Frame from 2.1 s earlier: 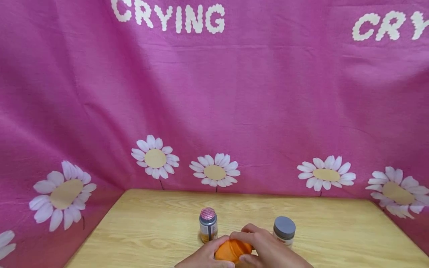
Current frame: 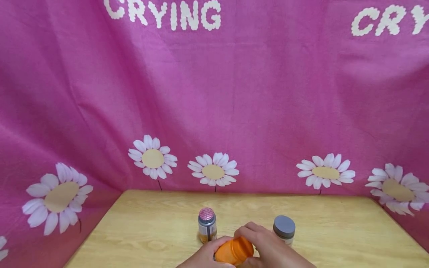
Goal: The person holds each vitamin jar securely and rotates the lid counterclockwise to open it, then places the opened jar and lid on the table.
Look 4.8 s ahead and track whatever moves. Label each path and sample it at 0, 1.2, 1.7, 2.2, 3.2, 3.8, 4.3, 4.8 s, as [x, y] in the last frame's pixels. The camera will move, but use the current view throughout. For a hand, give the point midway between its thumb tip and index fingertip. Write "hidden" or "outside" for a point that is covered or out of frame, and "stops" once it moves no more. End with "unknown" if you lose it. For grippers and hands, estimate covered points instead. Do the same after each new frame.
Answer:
right hand: [239, 247] [241, 240] [240, 243] [240, 247] [246, 238] [246, 242] [243, 243] [240, 241]

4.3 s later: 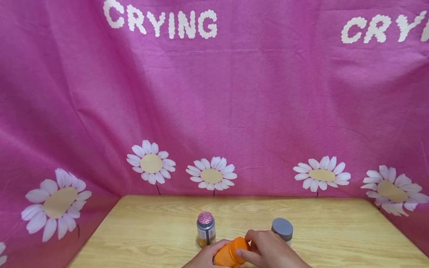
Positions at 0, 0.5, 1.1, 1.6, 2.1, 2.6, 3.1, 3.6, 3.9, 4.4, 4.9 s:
orange vitamin jar: [226, 256] [225, 256] [225, 257] [226, 256] [226, 256] [226, 256] [226, 256] [226, 256] [227, 256] [226, 253] [227, 247]
orange lid: [240, 248] [241, 248] [241, 248] [243, 247] [242, 248] [242, 248] [242, 247] [242, 247] [244, 245] [246, 241] [249, 240]
left hand: [238, 250] [237, 250] [237, 250] [237, 250] [237, 250] [237, 251] [236, 250] [236, 250] [236, 250] [235, 246] [233, 242]
right hand: [241, 245] [238, 244] [234, 244] [235, 245] [244, 245] [242, 247] [236, 243] [234, 244] [237, 244] [239, 238] [245, 236]

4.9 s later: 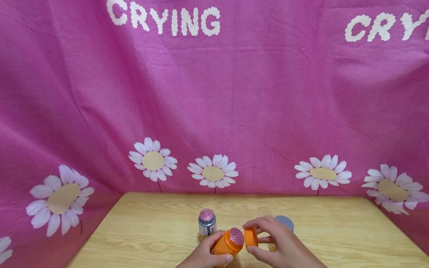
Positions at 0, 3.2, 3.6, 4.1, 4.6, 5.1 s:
orange vitamin jar: [229, 244] [240, 228] stops
left hand: [234, 239] [242, 222] [240, 219] [238, 218] [260, 217] [277, 223]

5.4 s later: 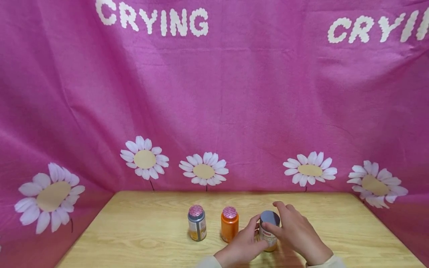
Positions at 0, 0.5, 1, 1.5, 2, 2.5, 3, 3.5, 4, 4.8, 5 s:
gray vitamin jar with white and yellow label: [269, 238] [265, 240] [251, 251] [245, 254] [233, 247] [234, 249] [232, 250] stops
gray lid: [269, 220] [265, 222] [252, 232] [247, 235] [243, 238] stops
left hand: [267, 222] [263, 226] [249, 236] [244, 237] [241, 241] stops
right hand: [267, 212] [263, 219] [248, 230] [242, 231] [240, 233] [240, 236] [237, 237] [236, 238] [234, 239] [236, 236] [240, 237]

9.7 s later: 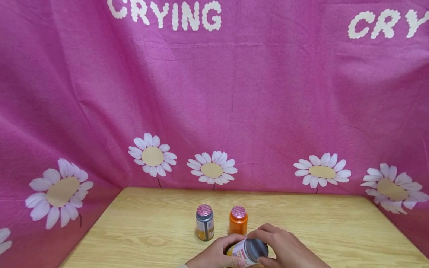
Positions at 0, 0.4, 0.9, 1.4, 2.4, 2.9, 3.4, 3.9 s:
right hand: [252, 244] [249, 243] [257, 236] [255, 242] [255, 235] [256, 239] [252, 241] [251, 248]

